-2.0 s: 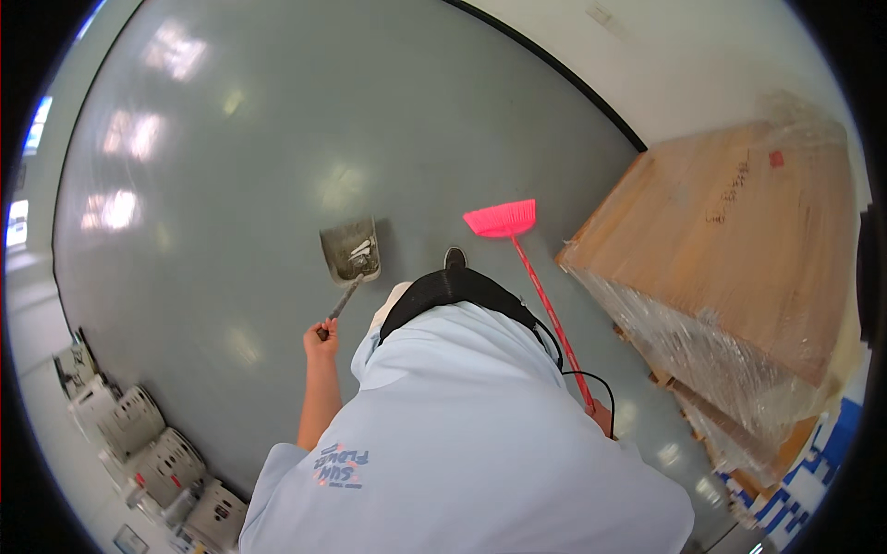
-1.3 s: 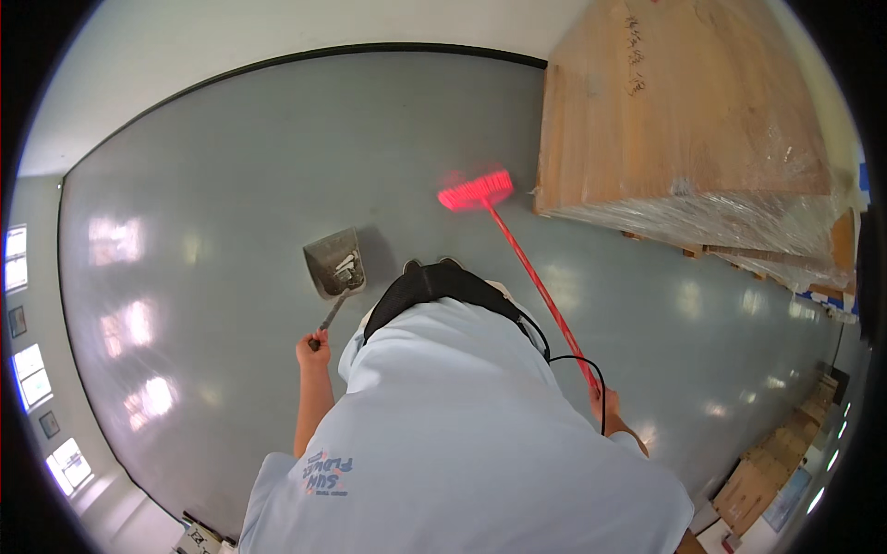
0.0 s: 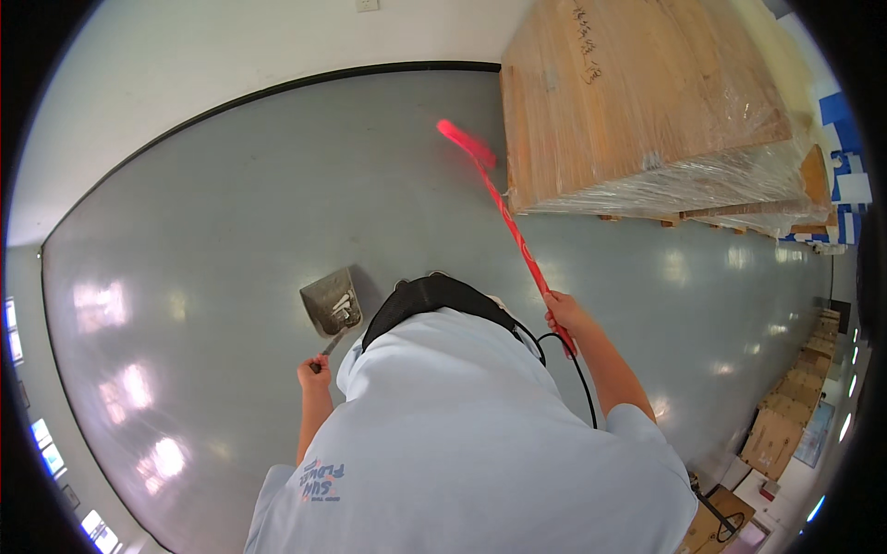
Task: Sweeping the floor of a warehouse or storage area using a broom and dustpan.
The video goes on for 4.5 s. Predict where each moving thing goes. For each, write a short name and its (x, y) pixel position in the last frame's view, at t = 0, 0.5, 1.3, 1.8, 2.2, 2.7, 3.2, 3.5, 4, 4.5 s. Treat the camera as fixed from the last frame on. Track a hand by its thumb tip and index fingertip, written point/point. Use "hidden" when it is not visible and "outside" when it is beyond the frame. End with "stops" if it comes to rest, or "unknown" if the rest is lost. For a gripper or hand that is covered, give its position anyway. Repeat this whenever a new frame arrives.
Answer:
pink broom with red handle: (510, 224) (487, 228) (464, 179) (503, 86) (490, 109) (530, 114) (506, 111) (521, 116) (494, 101) (439, 92)
gray long-handled dustpan: (334, 309) (337, 285) (327, 284) (329, 251) (328, 211) (356, 179) (356, 192) (341, 201) (327, 208) (332, 213)
left hand: (312, 360)/(316, 359) (314, 351)/(318, 351) (309, 344)/(311, 346) (309, 318)/(312, 318) (308, 286)/(312, 285) (311, 252)/(314, 252) (313, 250)/(317, 250) (300, 258)/(301, 259) (302, 270)/(302, 271) (317, 300)/(320, 300)
right hand: (545, 296)/(542, 300) (572, 337)/(568, 332) (520, 255)/(523, 253) (518, 123)/(519, 126) (510, 146)/(512, 141) (545, 146)/(547, 150) (541, 144)/(538, 144) (528, 148)/(530, 149) (524, 135)/(523, 133) (434, 119)/(437, 121)

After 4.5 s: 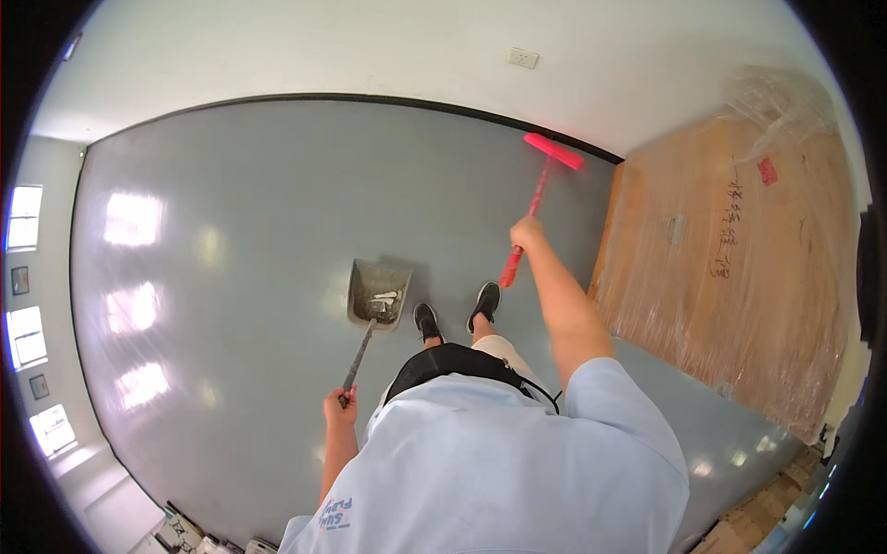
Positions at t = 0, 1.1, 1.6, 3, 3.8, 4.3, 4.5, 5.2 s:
pink broom with red handle: (535, 202) (561, 239) (492, 278) (394, 66) (423, 99) (414, 60) (498, 102) (501, 125)
gray long-handled dustpan: (377, 302) (380, 289) (384, 285) (330, 297) (327, 290) (339, 279) (348, 279) (362, 291)
left hand: (342, 390)/(344, 391) (351, 349)/(351, 350) (350, 346)/(349, 347) (371, 388)/(373, 390) (347, 388)/(350, 390) (370, 384)/(375, 385) (361, 379)/(366, 380) (374, 395)/(378, 396)
right hand: (516, 237)/(520, 239) (575, 294)/(575, 284) (517, 328)/(520, 326) (495, 92)/(490, 80) (537, 114)/(550, 120) (555, 81)/(561, 78) (679, 157)/(678, 152) (659, 202)/(659, 199)

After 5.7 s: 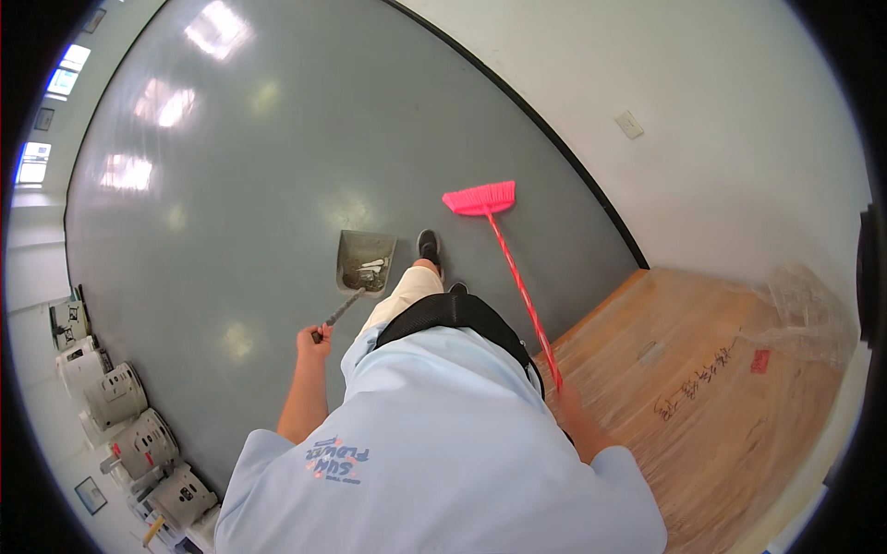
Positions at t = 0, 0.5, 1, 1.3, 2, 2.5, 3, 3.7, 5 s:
pink broom with red handle: (520, 284) (475, 131) (561, 219) (576, 217) (466, 41) (463, 51) (416, 24) (519, 53) (430, 18)
gray long-handled dustpan: (364, 269) (363, 246) (379, 192) (406, 150) (393, 145) (345, 138) (372, 162) (377, 163) (371, 155)
left hand: (317, 325)/(320, 328) (325, 298)/(326, 301) (333, 239)/(334, 240) (349, 214)/(353, 216) (366, 208)/(372, 208) (331, 187)/(334, 184) (359, 233)/(363, 231) (366, 226)/(370, 227) (390, 220)/(394, 217)
right hand: (558, 387)/(562, 387) (523, 203)/(530, 199) (623, 331)/(626, 332) (640, 310)/(642, 312) (509, 68)/(509, 70) (566, 68)/(574, 67) (465, 38)/(478, 46) (603, 92)/(613, 103) (484, 27)/(495, 31)

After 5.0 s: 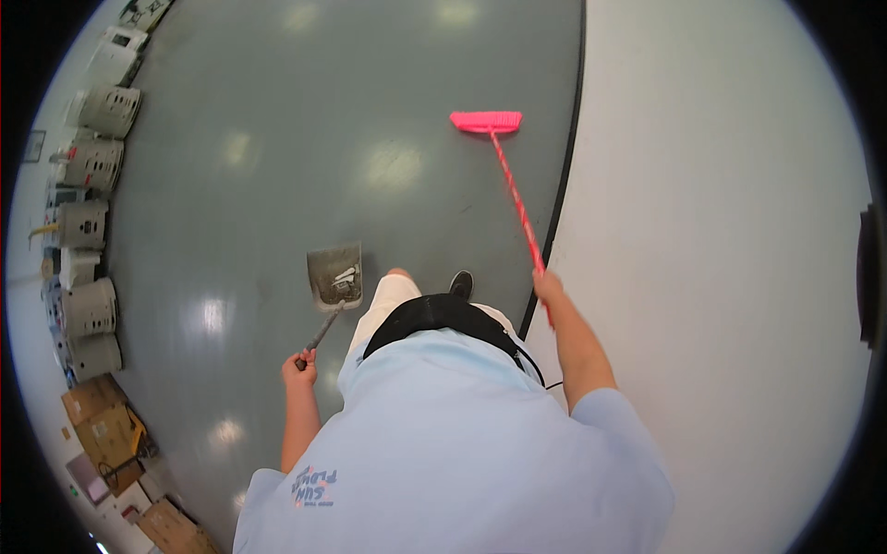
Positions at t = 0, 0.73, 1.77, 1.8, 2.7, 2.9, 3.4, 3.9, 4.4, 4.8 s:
pink broom with red handle: (518, 205) (313, 104) (513, 256) (508, 270) (488, 198) (520, 218) (557, 205) (507, 297) (499, 259) (478, 262)
gray long-handled dustpan: (337, 285) (298, 284) (336, 301) (337, 300) (344, 292) (339, 295) (332, 288) (339, 293) (340, 290) (335, 297)
left hand: (299, 356)/(302, 357) (282, 357)/(283, 358) (313, 356)/(315, 359) (314, 355)/(315, 358) (317, 354)/(319, 356) (321, 361)/(322, 361) (306, 348)/(307, 350) (305, 353)/(308, 355) (304, 347)/(306, 349) (316, 352)/(319, 352)
right hand: (534, 272)/(540, 280) (408, 82)/(437, 83) (575, 361)/(582, 369) (566, 378)/(573, 386) (497, 240)/(496, 257) (524, 291)/(524, 306) (558, 290)/(562, 303) (499, 381)/(497, 388) (496, 306)/(493, 320) (526, 356)/(528, 359)

